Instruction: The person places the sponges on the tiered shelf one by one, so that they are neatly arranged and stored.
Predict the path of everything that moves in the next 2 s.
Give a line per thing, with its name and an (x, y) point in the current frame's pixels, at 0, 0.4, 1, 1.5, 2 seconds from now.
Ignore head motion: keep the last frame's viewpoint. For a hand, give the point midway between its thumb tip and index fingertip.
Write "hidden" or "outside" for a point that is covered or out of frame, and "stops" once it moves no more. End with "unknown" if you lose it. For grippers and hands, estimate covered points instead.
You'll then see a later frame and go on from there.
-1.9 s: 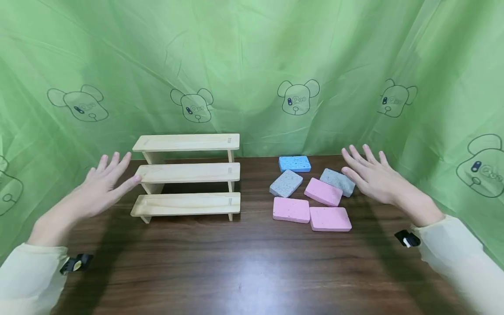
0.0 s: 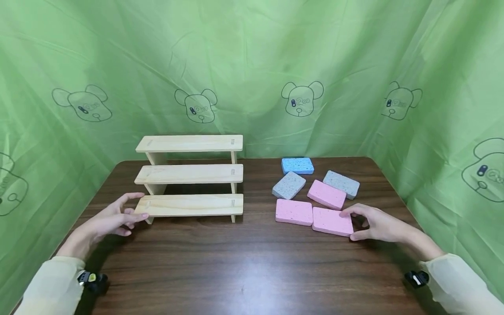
pink sponge: (332, 221) (332, 221) (336, 222) (337, 213) (314, 191)
right hand: (346, 228) (346, 226) (351, 223) (352, 214) (330, 191)

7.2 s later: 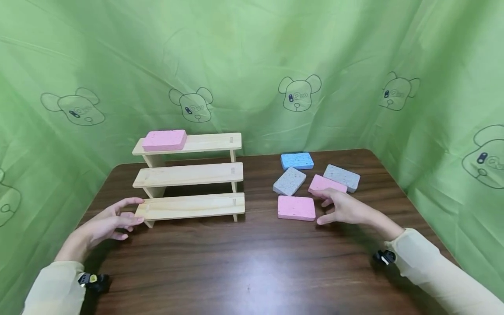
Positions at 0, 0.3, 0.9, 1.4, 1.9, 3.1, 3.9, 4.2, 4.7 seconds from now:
pink sponge: (296, 207) (296, 207) (295, 208) (294, 209) (295, 209) (280, 167) (243, 135) (229, 129) (214, 130)
right hand: (314, 208) (312, 211) (308, 211) (308, 211) (309, 211) (296, 171) (259, 140) (243, 132) (228, 130)

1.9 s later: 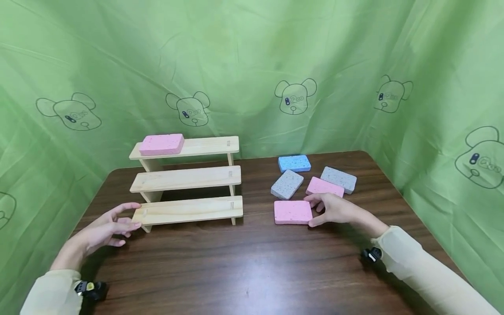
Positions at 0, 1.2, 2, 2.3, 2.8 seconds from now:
pink sponge: (293, 212) (277, 170) (241, 139) (226, 132) (211, 133)
right hand: (307, 213) (293, 173) (257, 143) (240, 135) (225, 134)

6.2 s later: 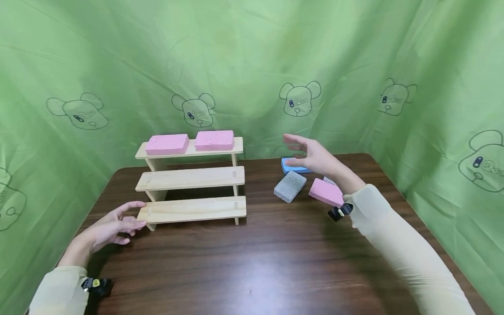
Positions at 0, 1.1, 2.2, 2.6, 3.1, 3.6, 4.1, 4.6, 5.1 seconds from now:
gray speckled sponge: (290, 186) (290, 186) (282, 193) stops
right hand: (283, 149) (298, 187) (294, 195) (294, 192) (295, 194) stops

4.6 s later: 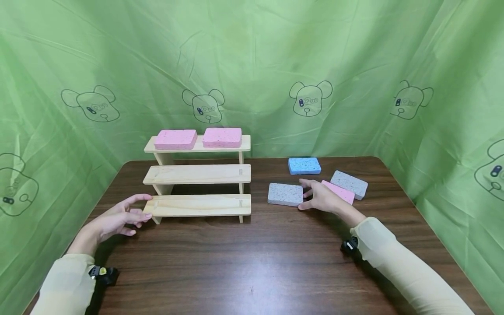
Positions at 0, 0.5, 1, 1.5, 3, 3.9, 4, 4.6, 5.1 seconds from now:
gray speckled sponge: (285, 194) (284, 195) (282, 189) (272, 178) (179, 170) stops
right hand: (299, 194) (297, 196) (295, 190) (285, 181) (192, 170) stops

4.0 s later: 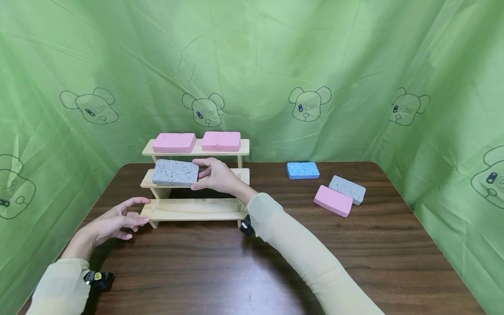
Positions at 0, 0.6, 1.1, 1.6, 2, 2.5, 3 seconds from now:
right hand: (188, 175) (187, 175) (187, 174) (186, 173) (189, 174) (214, 172) (295, 159)

